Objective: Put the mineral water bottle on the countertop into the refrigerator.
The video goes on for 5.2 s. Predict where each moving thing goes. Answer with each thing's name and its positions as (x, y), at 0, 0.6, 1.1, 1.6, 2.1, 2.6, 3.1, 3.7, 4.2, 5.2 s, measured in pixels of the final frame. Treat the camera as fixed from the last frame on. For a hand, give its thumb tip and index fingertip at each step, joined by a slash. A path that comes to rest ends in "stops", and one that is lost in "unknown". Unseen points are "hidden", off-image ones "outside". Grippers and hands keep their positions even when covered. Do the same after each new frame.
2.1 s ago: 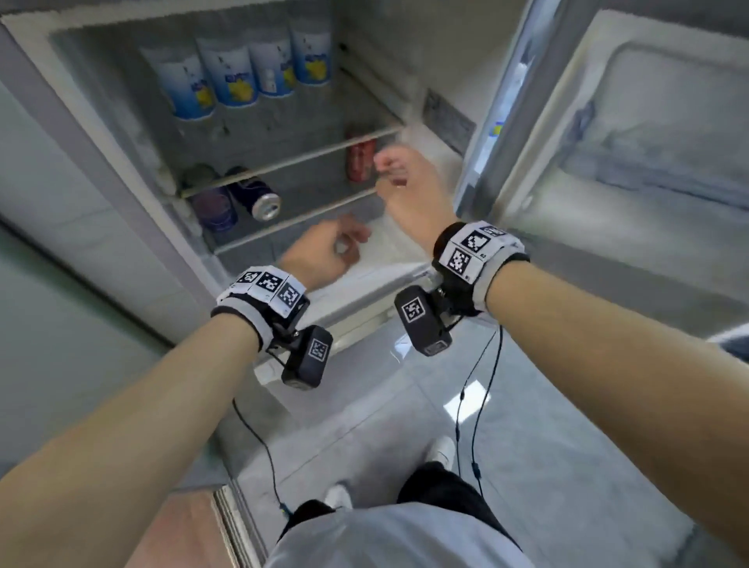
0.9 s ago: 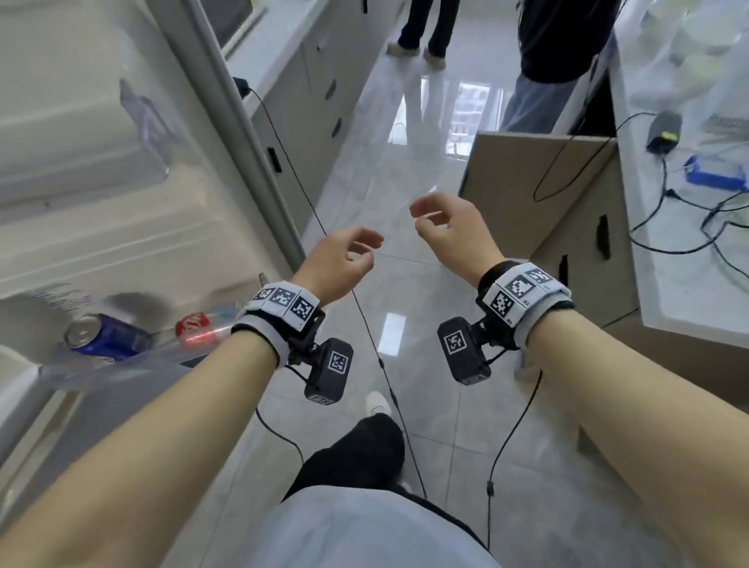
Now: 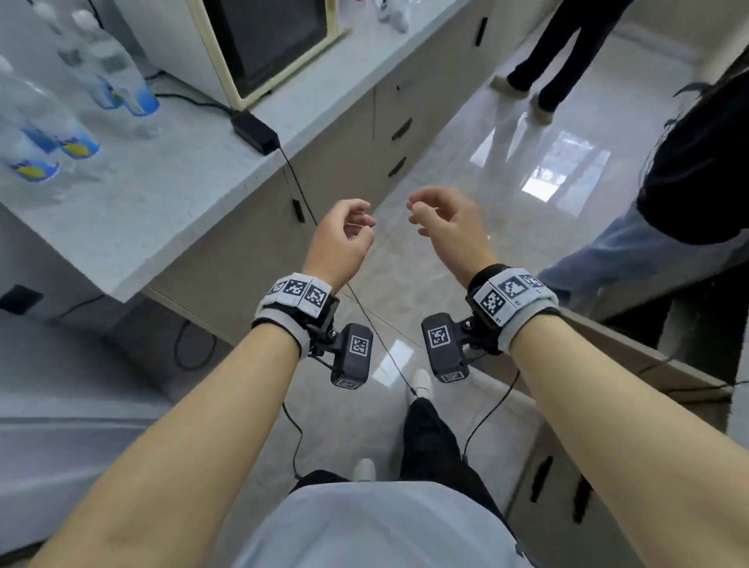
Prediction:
clear water bottle with blue label and white cap: (118, 68) (118, 68) (118, 68) (112, 64) (117, 73) (95, 30) (137, 67) (85, 62) (89, 135) outside
clear water bottle with blue label and white cap: (53, 119) (53, 119) (53, 119) (53, 119) (53, 119) (53, 119) (67, 117) (27, 106) (85, 194) outside
left hand: (364, 228)/(368, 207) (241, 125)/(245, 108) (127, 123)/(128, 106) (88, 150)/(87, 136) (72, 159)/(68, 145) (16, 55)/outside (90, 115)/(48, 113) (63, 109)/(21, 98) (119, 160)/(75, 187) outside
right hand: (416, 206)/(408, 201) (289, 85)/(278, 86) (166, 47)/(161, 45) (85, 54)/(91, 36) (92, 69)/(103, 63) (75, 30)/(74, 21) (120, 72)/(121, 58) (78, 68)/(71, 56) (111, 142)/(79, 137) outside

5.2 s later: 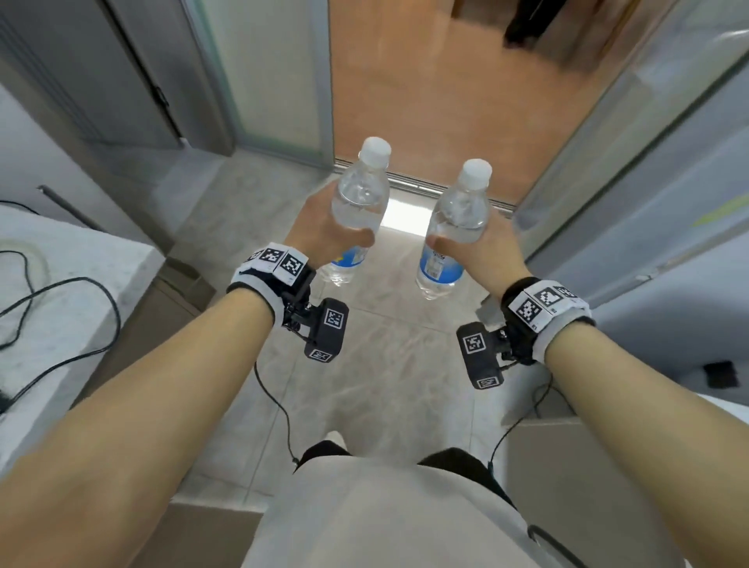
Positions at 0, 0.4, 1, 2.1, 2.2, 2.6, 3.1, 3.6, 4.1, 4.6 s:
clear water bottle with blue label and white cap: (453, 230) (420, 140) (445, 47) (678, 79) (700, 84) outside outside outside outside outside
clear water bottle with blue label and white cap: (356, 211) (328, 140) (372, 38) (653, 59) (683, 62) outside outside outside outside outside
left hand: (369, 234)/(359, 199) (341, 158)/(329, 128) (381, 52)/(378, 28) (650, 45)/(671, 27) (680, 45)/(703, 29) outside outside outside outside outside
right hand: (430, 238)/(446, 215) (400, 142)/(418, 127) (428, 42)/(446, 41) (680, 63)/(704, 74) (703, 69)/(726, 79) outside outside outside outside outside

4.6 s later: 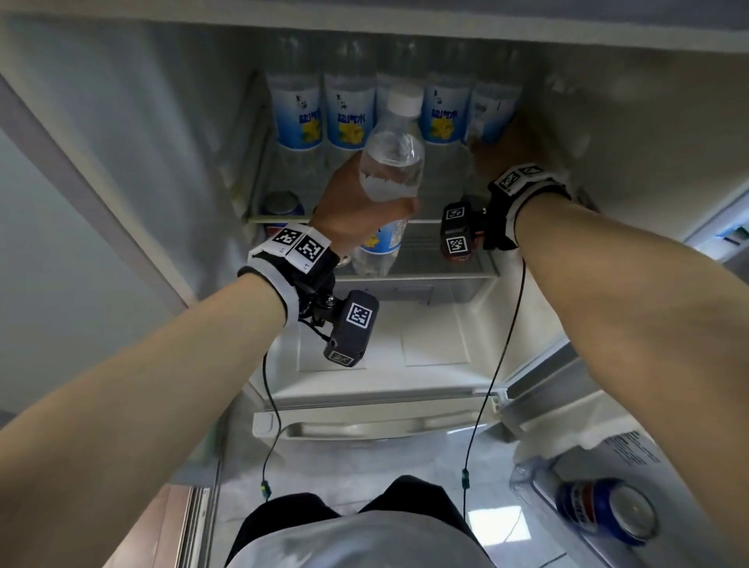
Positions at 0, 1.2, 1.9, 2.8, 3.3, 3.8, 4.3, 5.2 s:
clear water bottle with blue label and white cap: (389, 180) (492, 147) (489, 161) (479, 159) (479, 159) hidden hidden hidden
left hand: (414, 205)/(400, 177) (491, 143)/(482, 123) (458, 180)/(481, 149) (381, 287)/(403, 267) (447, 524)/(482, 513) outside outside outside
right hand: (469, 128)/(492, 114) (466, 161)/(501, 141) (472, 159)/(502, 139) (445, 286)/(438, 273) outside/(536, 548) outside unknown

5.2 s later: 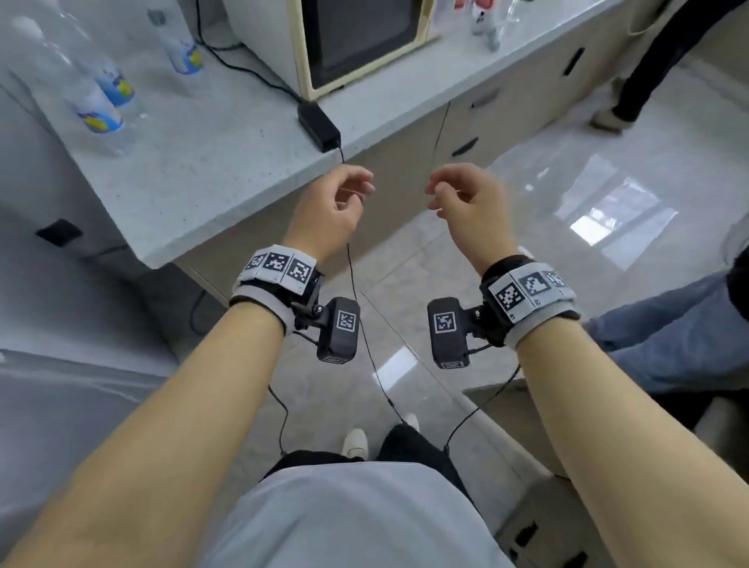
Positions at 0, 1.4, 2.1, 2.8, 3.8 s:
clear water bottle with blue label and white cap: (176, 40) (176, 40) (163, 45) (167, 53) (157, 131)
clear water bottle with blue label and white cap: (77, 91) (77, 91) (77, 91) (67, 86) (133, 203)
left hand: (352, 197)/(371, 179) (148, 93)/(157, 76) (111, 139)/(94, 133) (80, 68)/(69, 71) (126, 147)/(119, 180)
right hand: (444, 188)/(430, 178) (168, 18)/outside (138, 29)/(134, 17) (140, 42)/(135, 20) (175, 112)/(148, 112)

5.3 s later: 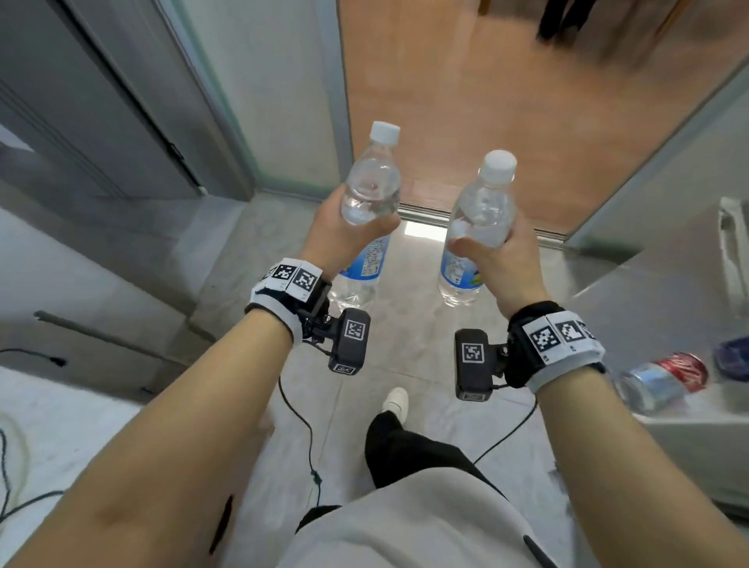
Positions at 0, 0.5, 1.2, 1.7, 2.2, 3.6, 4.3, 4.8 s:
clear water bottle with blue label and white cap: (477, 228) (561, 115) (746, 96) outside outside outside outside outside
clear water bottle with blue label and white cap: (366, 217) (461, 90) (673, 69) outside outside outside outside outside
left hand: (398, 218)/(381, 197) (483, 90)/(473, 86) (680, 78)/(690, 73) outside outside outside outside outside
right hand: (451, 244)/(470, 208) (534, 123)/(561, 107) (714, 93)/outside outside outside outside outside outside

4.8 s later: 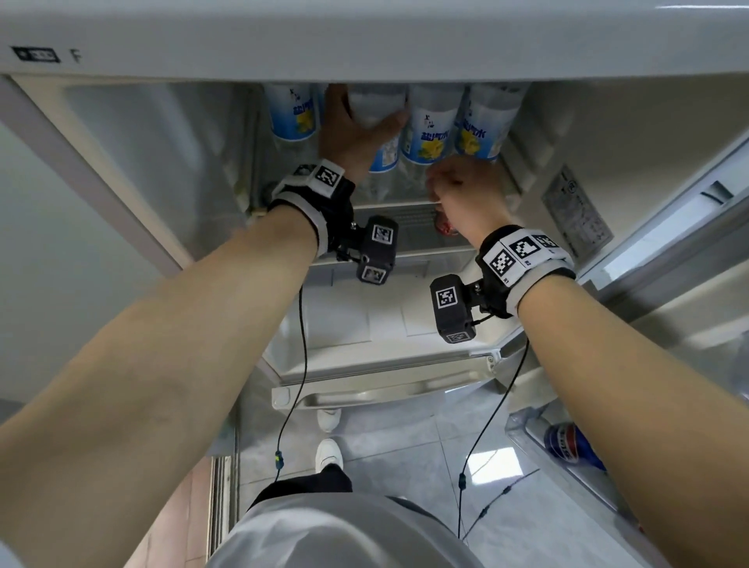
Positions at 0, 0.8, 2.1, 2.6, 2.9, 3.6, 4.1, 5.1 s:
left hand: (403, 119)/(364, 102) (385, 164)/(353, 132) (517, 526)/(535, 514) outside outside outside outside outside
right hand: (439, 178)/(425, 186) (439, 181)/(427, 179) (582, 552)/(568, 543) outside outside outside outside outside

